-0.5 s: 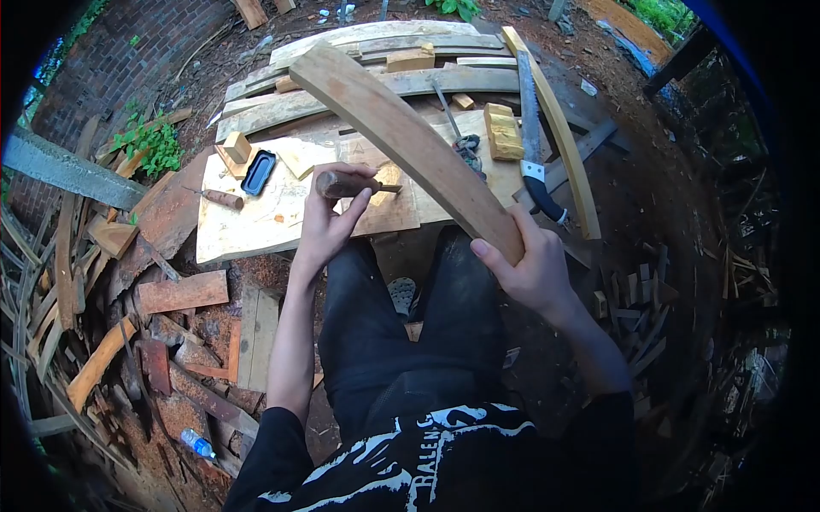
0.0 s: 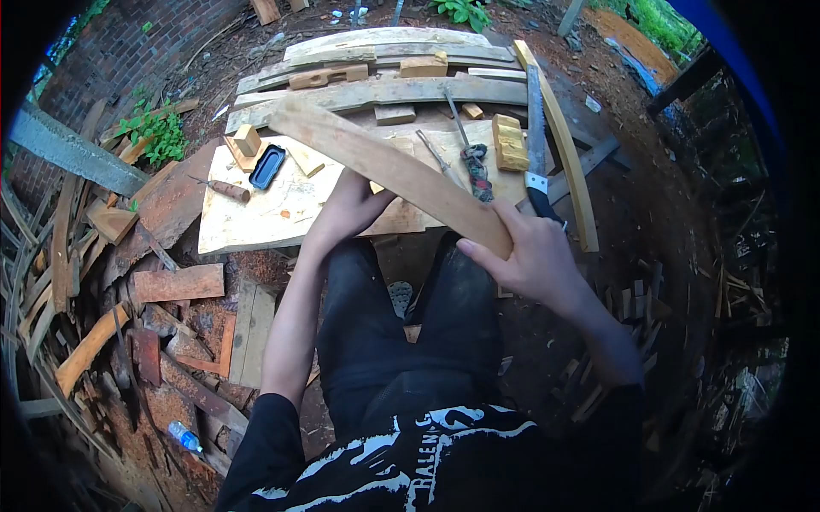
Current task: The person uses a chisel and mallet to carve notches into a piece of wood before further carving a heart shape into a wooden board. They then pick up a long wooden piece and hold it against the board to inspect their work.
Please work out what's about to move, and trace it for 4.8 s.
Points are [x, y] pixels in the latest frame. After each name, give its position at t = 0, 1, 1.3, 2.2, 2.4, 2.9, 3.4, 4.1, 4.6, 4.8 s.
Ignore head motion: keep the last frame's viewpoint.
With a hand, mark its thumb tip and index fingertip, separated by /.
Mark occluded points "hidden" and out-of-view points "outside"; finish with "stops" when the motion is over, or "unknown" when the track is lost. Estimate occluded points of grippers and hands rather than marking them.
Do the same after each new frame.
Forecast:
chisel with dark wooden handle: [375, 169] [388, 139] [398, 151] [398, 147] [396, 146] [395, 145] [393, 143] [395, 160] [402, 144] [399, 142]
long wooden mallet stick: [407, 177] [480, 154] [487, 165] [467, 160] [464, 160] [462, 158] [458, 156] [450, 159] [478, 168] [498, 153]
left hand: [398, 184]/[394, 162] [401, 149]/[387, 109] [405, 159]/[400, 128] [407, 155]/[401, 128] [405, 154]/[397, 125] [402, 153]/[394, 122] [402, 151]/[393, 123] [409, 154]/[407, 123] [413, 152]/[405, 117] [424, 138]/[411, 119]
right hand: [470, 245]/[494, 206] [510, 246]/[528, 228] [511, 246]/[528, 236] [495, 238]/[512, 226] [491, 237]/[507, 223] [488, 235]/[505, 222] [486, 233]/[504, 219] [493, 223]/[517, 205] [510, 219]/[527, 214] [516, 223]/[529, 223]

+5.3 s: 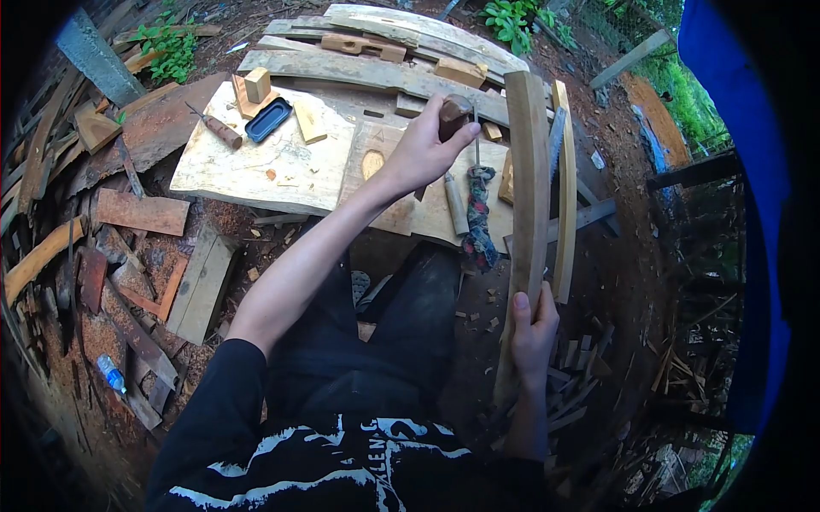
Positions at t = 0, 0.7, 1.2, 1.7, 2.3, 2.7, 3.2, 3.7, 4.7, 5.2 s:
chisel with dark wooden handle: [442, 136] [439, 134] [430, 132] [436, 137] [418, 120] [441, 131] [443, 132] [448, 133] [445, 137] [367, 133]
long wooden mallet stick: [529, 228] [520, 216] [527, 174] [519, 191] [531, 224] [528, 228] [521, 220] [526, 201] [536, 234] [442, 315]
left hand: [478, 125]/[463, 110] [473, 127]/[462, 114] [462, 121]/[455, 108] [474, 137]/[460, 113] [443, 97]/[431, 100] [476, 116]/[466, 100] [477, 120]/[467, 111] [482, 124]/[471, 93] [477, 135]/[474, 109] [386, 111]/[368, 106]
right hand: [518, 292]/[520, 293] [517, 278]/[519, 281] [532, 227]/[539, 229] [530, 247]/[538, 249] [523, 285]/[518, 283] [520, 283]/[512, 287] [515, 279]/[511, 285] [528, 250]/[522, 249] [528, 299]/[537, 291] [451, 352]/[466, 353]

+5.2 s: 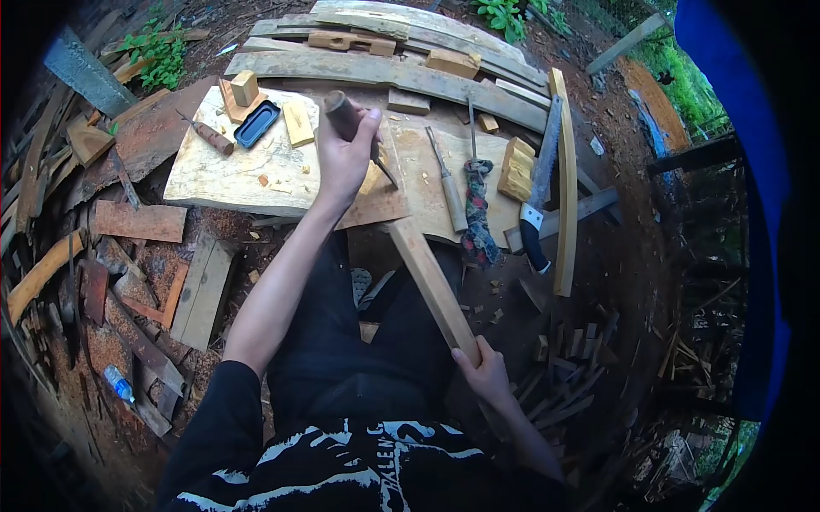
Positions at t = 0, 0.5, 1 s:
chisel with dark wooden handle: [356, 133] [399, 110] [423, 115]
left hand: [375, 109]/[356, 105] [419, 77]/[404, 77] [455, 96]/[434, 87]
right hand: [453, 351]/[469, 351] [448, 337]/[460, 338] [446, 337]/[458, 339]

